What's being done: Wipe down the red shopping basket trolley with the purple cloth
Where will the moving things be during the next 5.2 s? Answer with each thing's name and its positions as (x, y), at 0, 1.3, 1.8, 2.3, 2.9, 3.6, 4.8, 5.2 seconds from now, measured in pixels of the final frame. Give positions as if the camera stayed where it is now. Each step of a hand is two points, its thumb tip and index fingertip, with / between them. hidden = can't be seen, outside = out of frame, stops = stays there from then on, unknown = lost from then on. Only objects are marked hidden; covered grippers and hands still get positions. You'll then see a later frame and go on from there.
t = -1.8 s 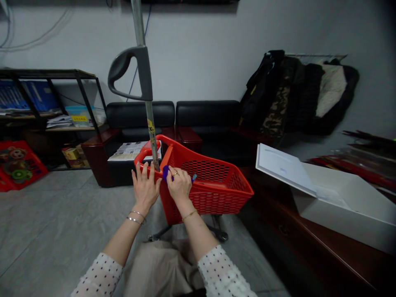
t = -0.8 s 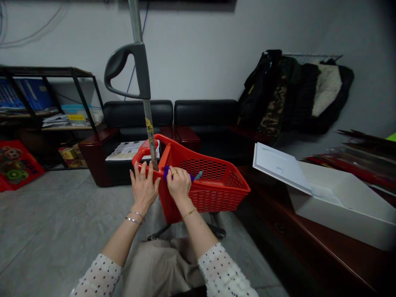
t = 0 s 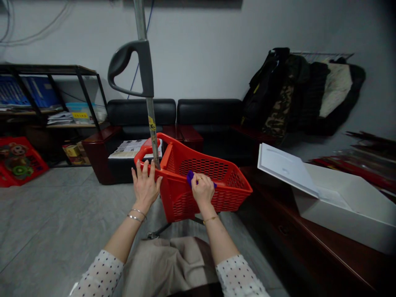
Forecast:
red shopping basket trolley: (193, 181) (189, 181) (187, 180) (185, 179) (184, 177) (179, 178) (177, 182) (178, 185)
purple cloth: (193, 178) (176, 174) (177, 174) (182, 175) (185, 175) (199, 180) (198, 184) (181, 182)
left hand: (160, 177)/(153, 162) (162, 179)/(156, 162) (163, 184)/(159, 168) (171, 177)/(173, 165) (175, 173)/(172, 167) (172, 174)/(167, 168) (167, 176)/(167, 172) (168, 178)/(167, 174)
right hand: (194, 175)/(192, 173) (178, 170)/(177, 171) (180, 171)/(179, 173) (183, 172)/(183, 173) (185, 172)/(186, 172) (200, 177)/(200, 178) (200, 181)/(199, 182) (181, 178)/(182, 178)

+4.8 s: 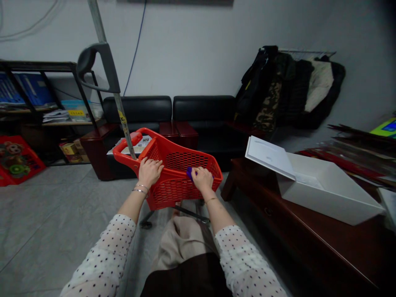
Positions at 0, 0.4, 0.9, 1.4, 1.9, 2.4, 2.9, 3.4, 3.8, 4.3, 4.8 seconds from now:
red shopping basket trolley: (173, 171) (173, 174) (170, 174) (170, 175) (170, 176) stops
purple cloth: (192, 172) (177, 171) (180, 173) (201, 176) (198, 176) (179, 176) (181, 175) (196, 175) (190, 176) (174, 174) (197, 176)
left hand: (163, 165)/(164, 163) (164, 166)/(163, 164) (163, 166)/(157, 170) (160, 166)/(158, 169) (162, 167)/(156, 172) stops
right hand: (194, 169)/(193, 171) (176, 167)/(177, 168) (180, 170)/(183, 171) (202, 171)/(204, 174) (199, 172)/(199, 174) (180, 172)/(181, 174) (182, 173)/(185, 175) (198, 171)/(199, 174) (191, 171)/(192, 174) (172, 171)/(173, 171) (198, 172)/(199, 175)

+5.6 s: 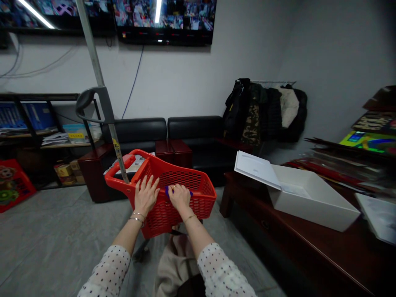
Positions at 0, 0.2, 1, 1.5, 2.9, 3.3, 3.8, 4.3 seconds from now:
purple cloth: (170, 191) (189, 192) (198, 191) (190, 192) (194, 191) (173, 191) (171, 190) (178, 190)
right hand: (170, 187)/(171, 188) (191, 188)/(190, 191) (201, 188)/(200, 188) (191, 187)/(191, 190) (197, 186)/(198, 189) (175, 188)/(175, 188) (170, 187)/(172, 188) (179, 186)/(180, 186)

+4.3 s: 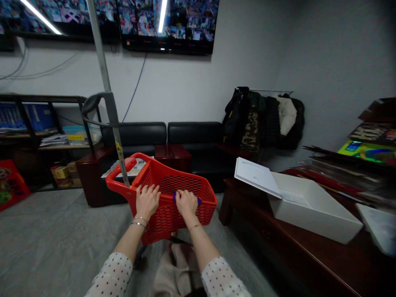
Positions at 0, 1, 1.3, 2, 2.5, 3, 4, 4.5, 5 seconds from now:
purple cloth: (178, 196) (185, 199) (169, 196) (169, 196) (189, 197) (196, 197) (175, 196) (195, 197) (197, 198)
right hand: (179, 192)/(180, 192) (183, 197)/(184, 195) (169, 194)/(170, 192) (170, 193)/(169, 190) (191, 192)/(191, 195) (197, 193)/(197, 195) (173, 192)/(174, 191) (196, 193)/(197, 194) (198, 194)/(197, 195)

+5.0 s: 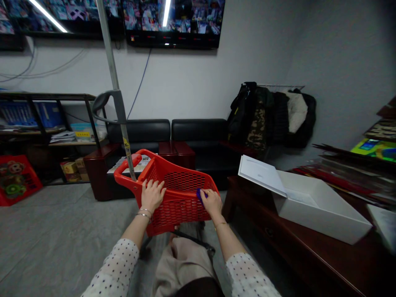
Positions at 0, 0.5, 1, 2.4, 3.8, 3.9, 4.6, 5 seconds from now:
purple cloth: (200, 195) (177, 193) (177, 191) (177, 191) (173, 190) (176, 191) (180, 193) (185, 192)
right hand: (202, 191)/(201, 191) (179, 190)/(179, 189) (177, 189)/(179, 189) (177, 190)/(178, 189) (175, 188)/(176, 187) (178, 189)/(177, 189) (182, 189)/(181, 190) (186, 188)/(187, 188)

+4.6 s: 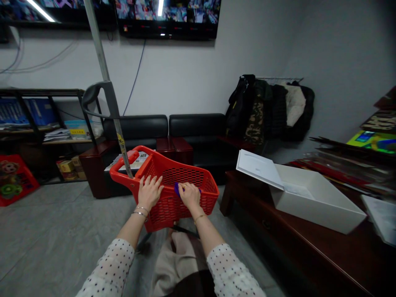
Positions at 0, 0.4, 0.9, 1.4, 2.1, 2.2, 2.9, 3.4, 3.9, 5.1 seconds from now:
purple cloth: (179, 189) (183, 188) (201, 189) (188, 188) (193, 189) (202, 189) (204, 189) (186, 189) (174, 187) (200, 188)
right hand: (180, 185)/(180, 186) (185, 183)/(186, 183) (204, 185)/(204, 187) (189, 186)/(189, 186) (195, 186)/(194, 187) (204, 186)/(204, 186) (206, 185)/(207, 188) (188, 185)/(188, 186) (173, 183)/(174, 183) (203, 184)/(204, 187)

